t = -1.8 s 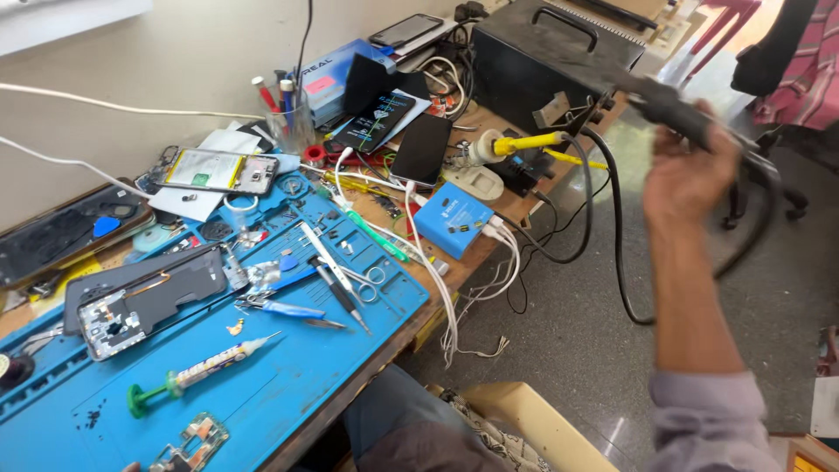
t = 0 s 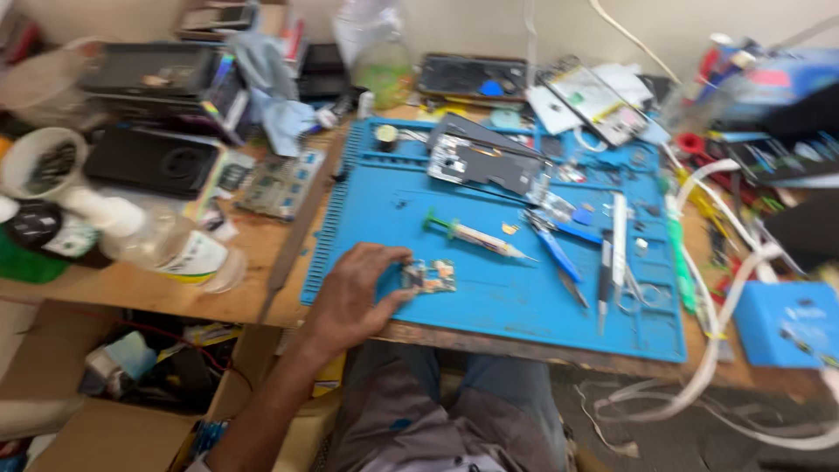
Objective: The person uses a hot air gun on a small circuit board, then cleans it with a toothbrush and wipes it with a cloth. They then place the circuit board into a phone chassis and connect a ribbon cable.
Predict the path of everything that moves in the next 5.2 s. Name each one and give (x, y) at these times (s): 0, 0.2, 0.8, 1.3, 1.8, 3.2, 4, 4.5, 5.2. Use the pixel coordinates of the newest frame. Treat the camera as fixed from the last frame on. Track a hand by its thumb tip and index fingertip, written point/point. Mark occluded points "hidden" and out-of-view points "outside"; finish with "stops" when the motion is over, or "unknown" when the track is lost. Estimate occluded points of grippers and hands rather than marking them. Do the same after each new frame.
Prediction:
small phone circuit board: (429, 275) (405, 269) (392, 278) (395, 273) (395, 273) (406, 262) stops
flux paste syringe with green plunger: (480, 239) (480, 239) (560, 189) (635, 219) (650, 213) stops
blue-handled flush cutters: (556, 236) (556, 236) (556, 236) (556, 236) (505, 223) (454, 244) (458, 221) (405, 202) (425, 204)
left hand: (406, 296)/(406, 254) (397, 294)/(381, 247) (381, 306)/(372, 261) (379, 307)/(362, 233) (394, 311)/(373, 232) (398, 297)/(388, 228) (397, 298)/(392, 231) (397, 296)/(397, 247) (392, 285)/(397, 240)

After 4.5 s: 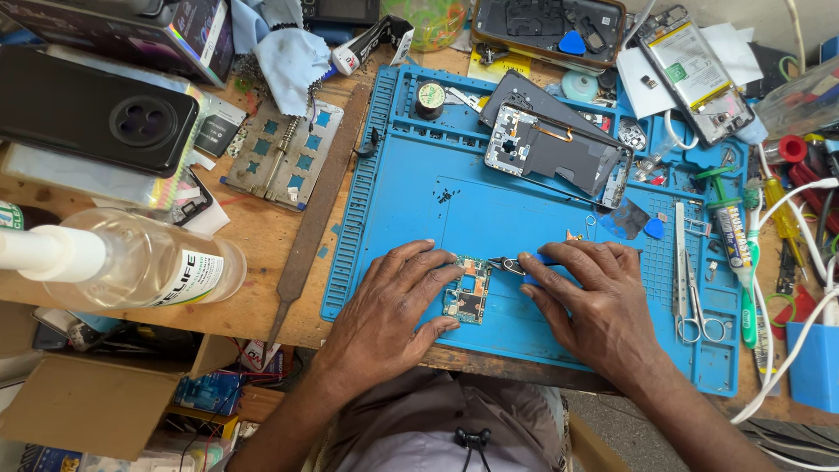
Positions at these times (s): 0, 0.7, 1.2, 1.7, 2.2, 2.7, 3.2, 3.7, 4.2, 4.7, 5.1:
small phone circuit board: (467, 290) (468, 283) (479, 287) (478, 288) (477, 287) (483, 292) stops
blue-handled flush cutters: (527, 267) (556, 274) (541, 301) (540, 298) (537, 295) (548, 294) (547, 289) (545, 287) (566, 305) (560, 301) (559, 299)
left hand: (456, 326)/(458, 267) (449, 312)/(458, 259) (475, 324)/(474, 260) (476, 331)/(470, 263) (478, 329)/(471, 263) (483, 333)/(480, 274) (485, 333)/(482, 277) (485, 331)/(486, 275) (483, 318)/(489, 239) stops
right hand: (528, 292)/(522, 260) (552, 293)/(562, 252) (532, 318)/(549, 285) (528, 312)/(542, 280) (527, 311)/(539, 281) (540, 304)/(548, 283) (536, 304)/(547, 286) (535, 306)/(546, 284) (558, 318)/(567, 286) (554, 314)/(560, 282) (553, 315)/(556, 284)

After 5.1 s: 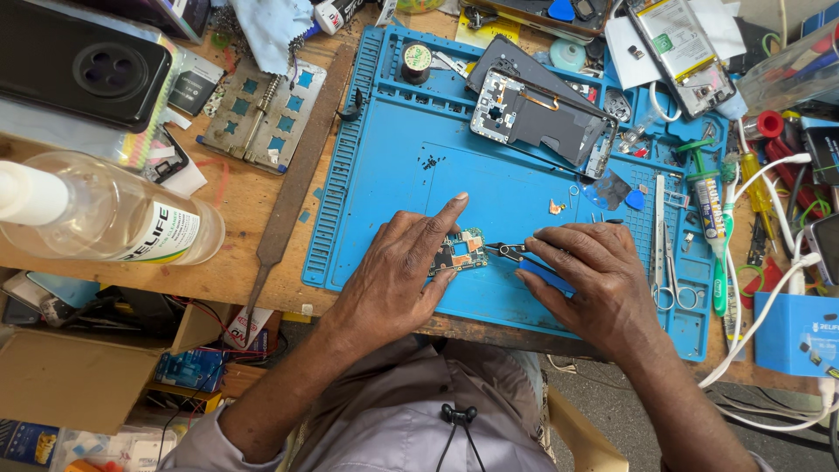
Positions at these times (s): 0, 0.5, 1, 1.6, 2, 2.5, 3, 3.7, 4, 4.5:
small phone circuit board: (460, 250) (459, 253) (456, 255) (466, 268) (462, 268) (463, 269) (466, 269) stops
blue-handled flush cutters: (531, 260) (531, 259) (534, 277) (522, 269) (514, 269) (510, 264) (515, 263) stops
left hand: (452, 275)/(458, 191) (454, 277)/(458, 193) (440, 293)/(467, 192) (467, 311)/(465, 196) (468, 317)/(462, 198) (467, 321)/(463, 199) (469, 320)/(467, 200) (472, 317)/(471, 200) stops
right hand: (525, 277)/(529, 244) (527, 277)/(527, 245) (526, 287)/(542, 258) (511, 283)/(525, 255) (503, 282)/(518, 258) (501, 278)/(517, 254) (503, 274)/(522, 253) (499, 270)/(520, 253) (498, 268)/(519, 256) (503, 268)/(524, 242)

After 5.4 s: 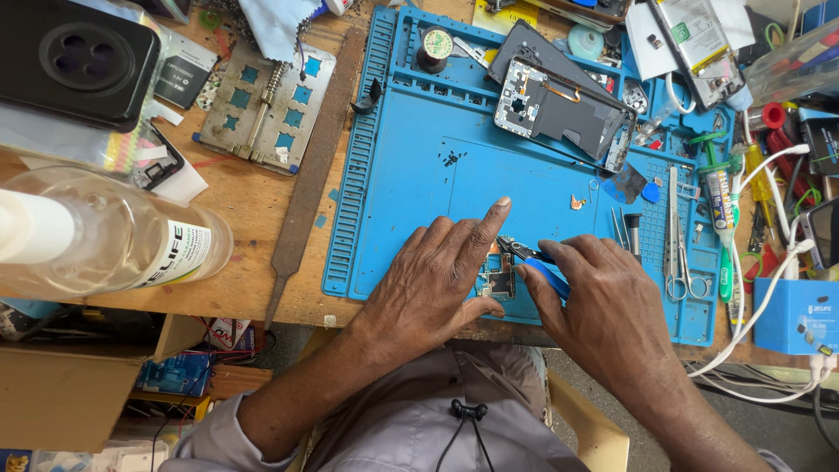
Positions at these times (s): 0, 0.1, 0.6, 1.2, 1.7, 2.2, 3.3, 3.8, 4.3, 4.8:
small phone circuit board: (496, 271) (495, 271) (496, 273) (496, 271) (506, 274) (507, 272) (505, 266) (508, 264) stops
blue-handled flush cutters: (537, 262) (537, 262) (532, 264) (579, 257) (578, 268) (578, 267) (565, 254) (616, 249) (599, 276) (598, 275)
left hand: (497, 317)/(498, 202) (497, 317)/(498, 202) (496, 319)/(500, 202) (500, 319)/(500, 201) (500, 321)/(523, 223) (501, 309)/(506, 204) (499, 300)/(506, 207) (495, 296)/(508, 210) (499, 283)/(514, 221) (492, 280)/(513, 220)
right hand: (527, 274)/(546, 250) (526, 274)/(546, 250) (520, 279)/(539, 255) (563, 268)/(574, 232) (557, 278)/(580, 238) (550, 276)/(570, 242) (548, 274)/(551, 245) (583, 263)/(603, 231) (567, 291)/(592, 257) (577, 289)/(598, 258)

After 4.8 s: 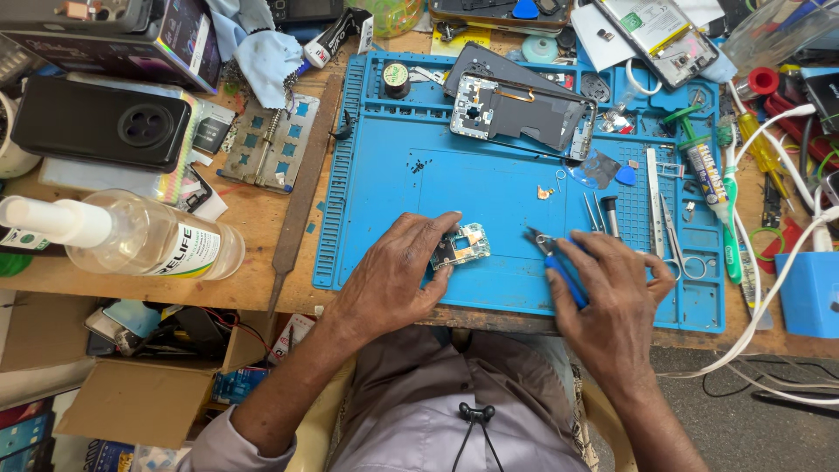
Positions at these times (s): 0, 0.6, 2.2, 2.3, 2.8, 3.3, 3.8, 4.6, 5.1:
green and white toothbrush: (730, 216) (730, 216) hidden (568, 197) (549, 211) (303, 228) (188, 244) (207, 266) (478, 280)
clear Relife spray bottle: (155, 237) (155, 237) (155, 237) (155, 237) (155, 237) (164, 242) (159, 218) (156, 214) (149, 248)
left hand: (447, 268)/(455, 209) (437, 262)/(428, 203) (40, 204)/(63, 163) (49, 185)/(96, 167) outside (158, 273)/(38, 225) (193, 207)/(74, 183) (191, 210)/(78, 183) (393, 303)/(376, 255)
right hand: (550, 277)/(565, 243) (732, 226)/(749, 207) unknown

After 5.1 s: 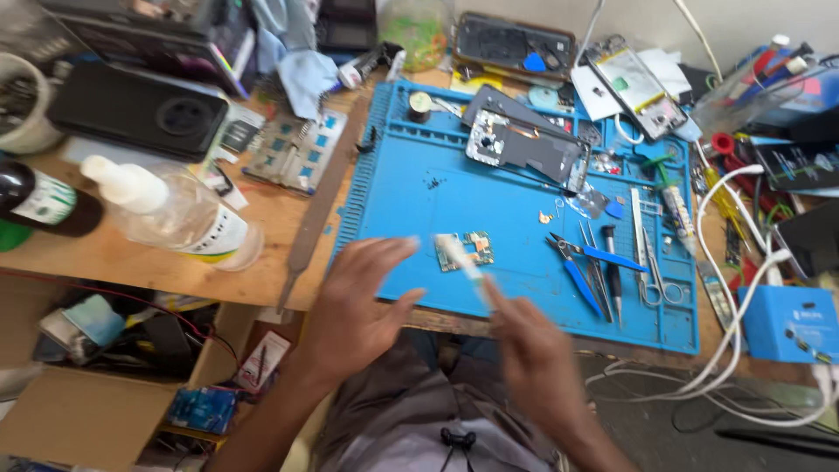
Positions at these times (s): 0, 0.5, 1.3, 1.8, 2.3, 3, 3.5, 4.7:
small phone circuit board: (464, 250) (465, 249) (460, 250) (462, 253) (462, 253) (463, 270) (474, 264) (473, 265)
green and white toothbrush: (488, 286) (516, 294) (514, 279) (510, 288) (514, 288) (551, 282) (514, 270) (509, 269)
left hand: (415, 297)/(406, 248) (456, 270)/(454, 223) (457, 269)/(456, 224) (456, 272)/(456, 227) (456, 273)/(455, 227) (473, 306)/(464, 231) (480, 297)/(477, 218) (479, 297)/(469, 222)
right hand: (498, 325)/(489, 281) (544, 332)/(515, 281) (553, 329)/(524, 285) (544, 327)/(518, 282) (552, 320)/(524, 279) (574, 325)/(563, 280) (542, 325)/(520, 273) (534, 335)/(515, 283)

